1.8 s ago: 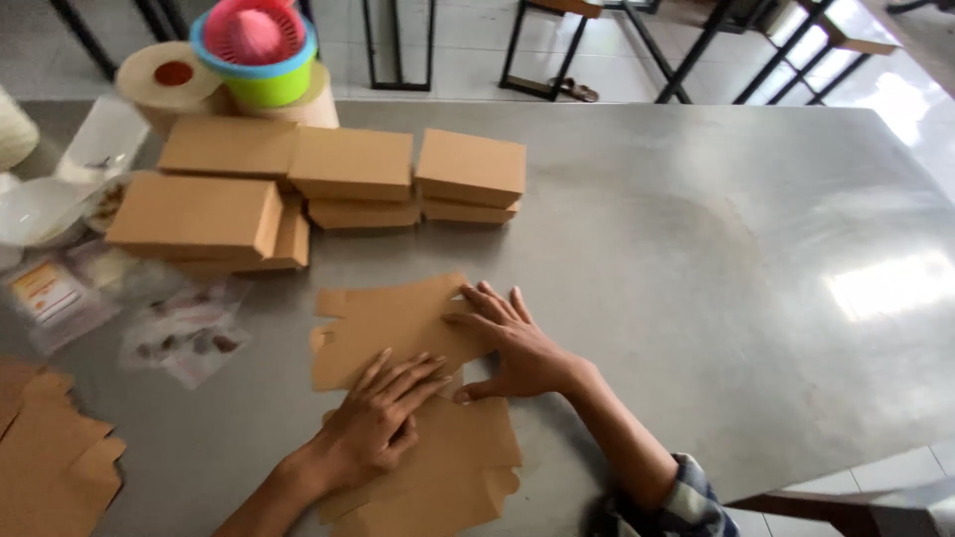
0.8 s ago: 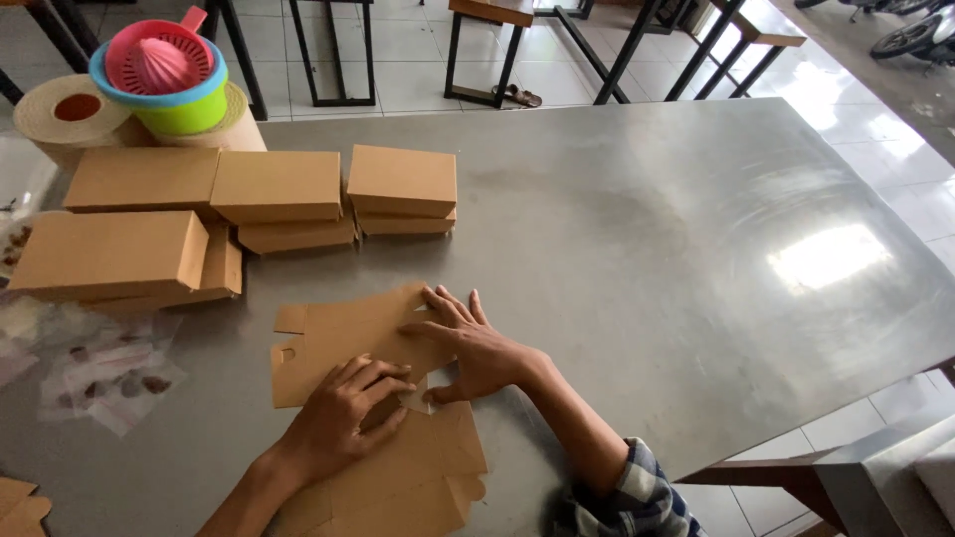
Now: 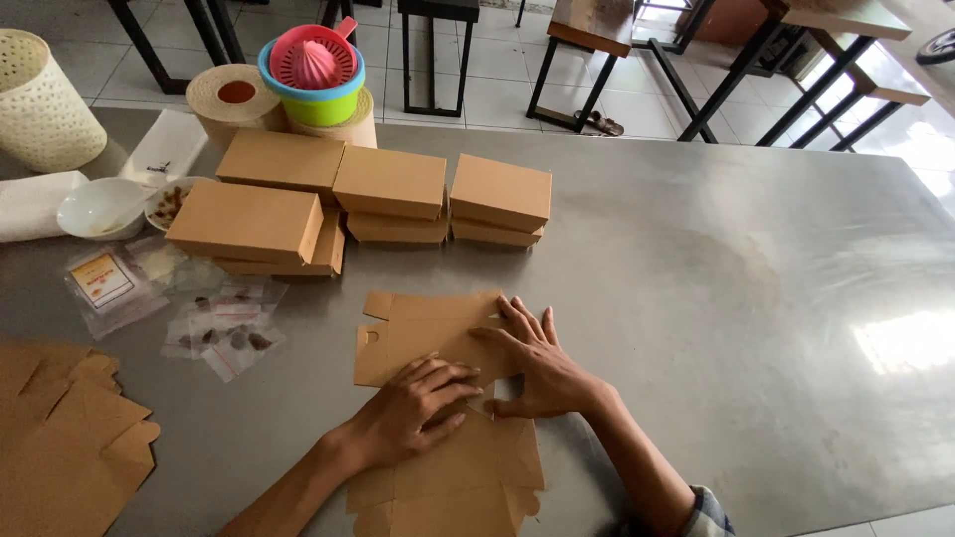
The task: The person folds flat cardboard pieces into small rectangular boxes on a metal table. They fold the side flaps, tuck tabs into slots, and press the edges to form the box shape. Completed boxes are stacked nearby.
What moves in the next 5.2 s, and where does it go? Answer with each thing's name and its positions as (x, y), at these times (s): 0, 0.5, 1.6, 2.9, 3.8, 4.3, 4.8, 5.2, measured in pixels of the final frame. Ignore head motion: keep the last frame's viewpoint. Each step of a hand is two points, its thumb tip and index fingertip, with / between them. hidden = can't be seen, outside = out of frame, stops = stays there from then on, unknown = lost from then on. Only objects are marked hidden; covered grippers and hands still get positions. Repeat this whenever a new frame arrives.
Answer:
left hand: (465, 416)/(481, 390) (465, 418)/(481, 390) (440, 393)/(446, 375) (354, 416)/(344, 389) (364, 400)/(352, 384) (357, 420)/(349, 394) (360, 437)/(353, 382) (353, 443)/(352, 384)
right hand: (489, 413)/(472, 331) (489, 409)/(471, 331) (488, 412)/(473, 334) (492, 399)/(473, 334) (494, 380)/(475, 336) (403, 424)/(383, 401) (365, 431)/(361, 409) (375, 437)/(361, 409)

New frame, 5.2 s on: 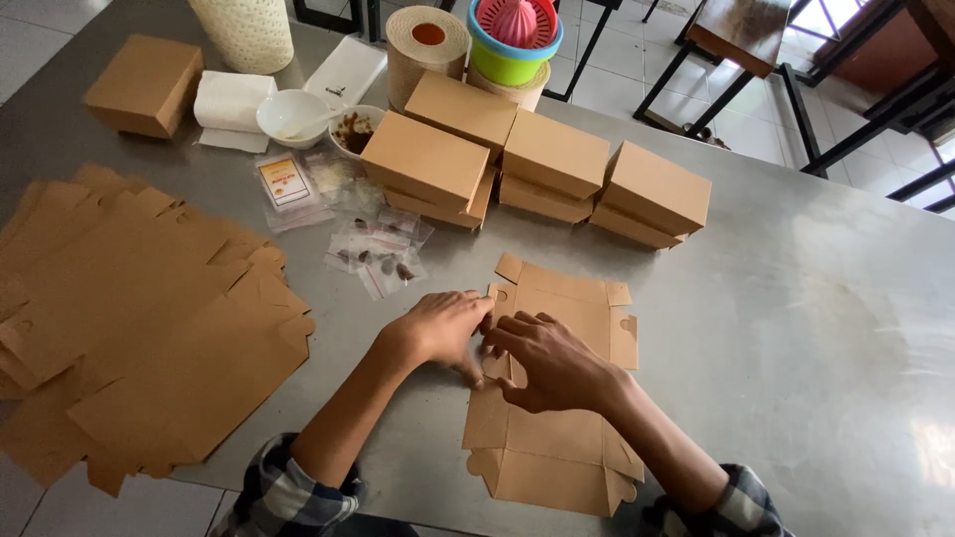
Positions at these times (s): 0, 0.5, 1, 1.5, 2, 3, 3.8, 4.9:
left hand: (479, 388)/(482, 334) (481, 393)/(485, 331) (487, 376)/(485, 334) (523, 358)/(523, 316) (523, 376)/(530, 322) (522, 359)/(530, 324) (527, 365)/(532, 318) (522, 389)/(538, 313)
right hand: (505, 388)/(496, 360) (502, 388)/(490, 359) (528, 384)/(519, 364) (538, 381)/(537, 371) (526, 402)/(526, 361) (545, 379)/(539, 376) stops

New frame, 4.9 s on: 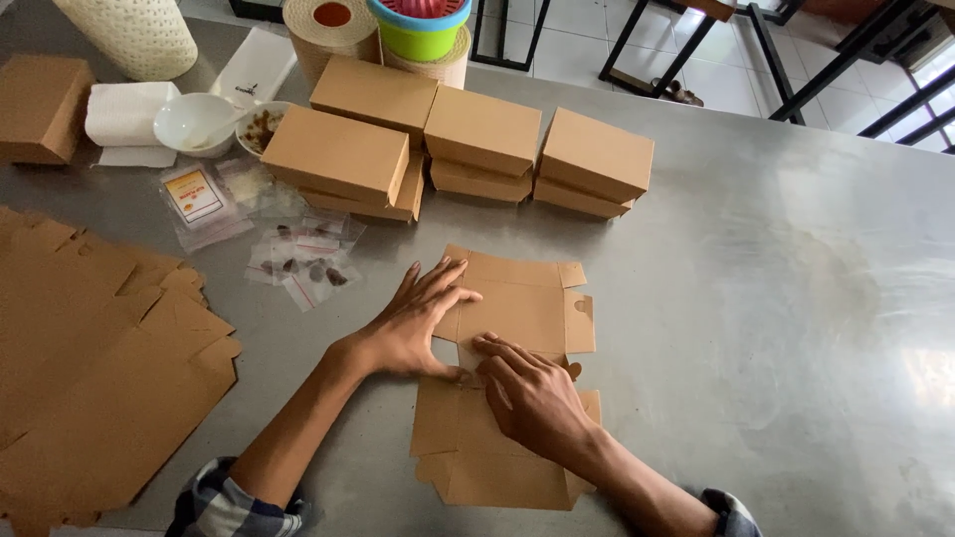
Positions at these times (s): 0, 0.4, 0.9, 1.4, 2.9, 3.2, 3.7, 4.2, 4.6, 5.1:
left hand: (468, 385)/(480, 303) (468, 370)/(478, 303) (466, 352)/(476, 304) (470, 387)/(482, 300) (469, 382)/(482, 301) (469, 379)/(481, 301) (465, 346)/(478, 304) (470, 376)/(480, 301) (470, 379)/(482, 300) (464, 351)/(479, 301)

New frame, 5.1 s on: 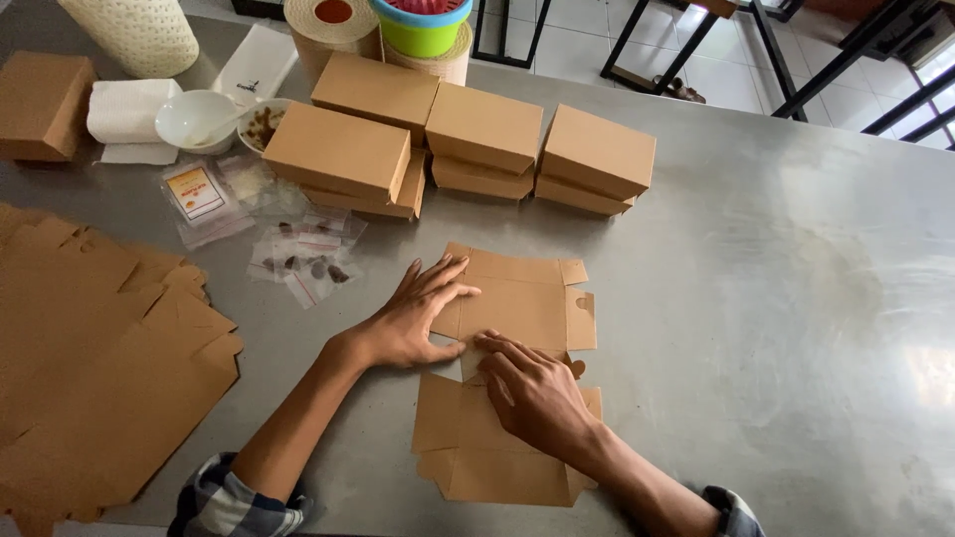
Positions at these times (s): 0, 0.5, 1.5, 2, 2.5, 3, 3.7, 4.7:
flat brown cardboard box blank: (512, 365) (512, 366) (512, 365) (513, 365) (512, 367) (515, 369) (531, 354) (521, 339)
left hand: (466, 348)/(480, 298) (470, 380)/(483, 297) (468, 368)/(482, 297) (474, 368)/(483, 297) (464, 347)/(481, 300) (462, 372)/(476, 352) (485, 346)/(484, 337) (456, 309)/(457, 302)
right hand: (488, 373)/(480, 365) (487, 369)/(478, 358) (486, 369)/(476, 357) (486, 369)/(478, 360) (490, 372)/(482, 369) (556, 360)/(551, 351) (593, 377)/(573, 358) (579, 326)/(578, 343)

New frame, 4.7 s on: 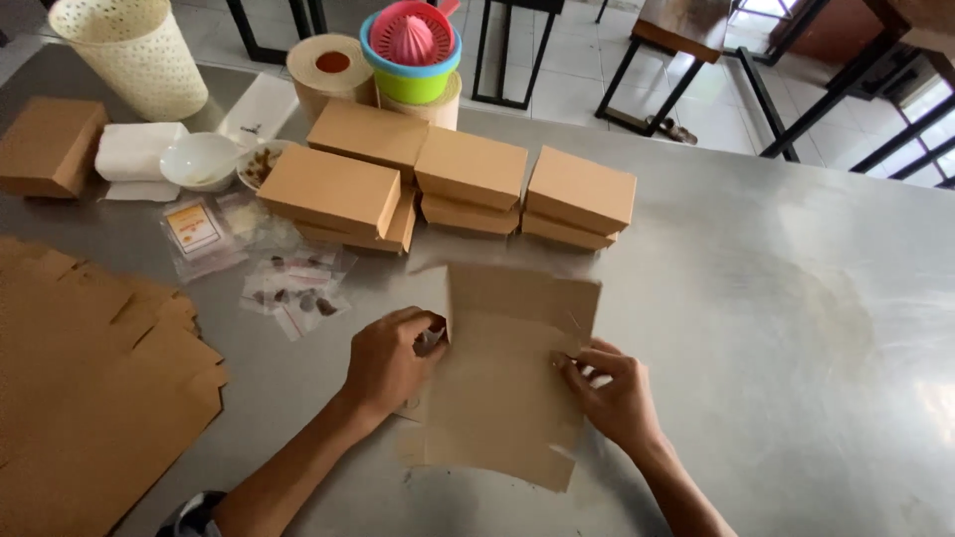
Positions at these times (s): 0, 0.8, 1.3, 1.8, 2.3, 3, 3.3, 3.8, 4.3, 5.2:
flat brown cardboard box blank: (504, 373) (490, 356) (494, 357) (494, 361) (481, 354) stops
left hand: (440, 342)/(441, 335) (459, 359)/(447, 347) (453, 341)/(447, 345) (468, 348)/(470, 320) (508, 453)/(515, 366) (509, 457)/(532, 379) (511, 442)/(525, 368) (514, 438)/(521, 361) (513, 439)/(513, 367) (514, 443)/(517, 369)
right hand: (561, 360)/(561, 378) (536, 380)/(534, 365) (571, 369)/(571, 378) (569, 380)/(570, 395) (545, 407)/(531, 404) (518, 435)/(537, 358) (513, 446)/(546, 360) (522, 434)/(543, 315) (529, 390)/(541, 321) (522, 444)/(538, 320)

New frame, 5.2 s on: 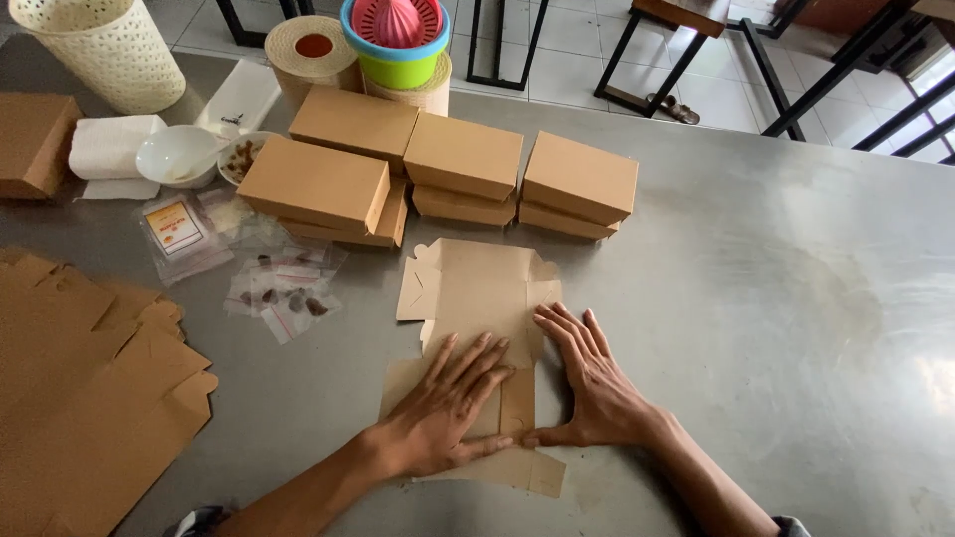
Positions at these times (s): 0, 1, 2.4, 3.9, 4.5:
flat brown cardboard box blank: (477, 346) (480, 346) (476, 344) (489, 352) (493, 374)
left hand: (513, 444)/(516, 367) (513, 443)/(512, 369) (514, 444)/(510, 371) (542, 452)/(541, 373) (569, 522)/(583, 433)
right hand: (522, 444)/(536, 315) (526, 393)/(538, 315) (522, 447)/(528, 320) (569, 341)/(566, 312) (551, 367)/(563, 321)

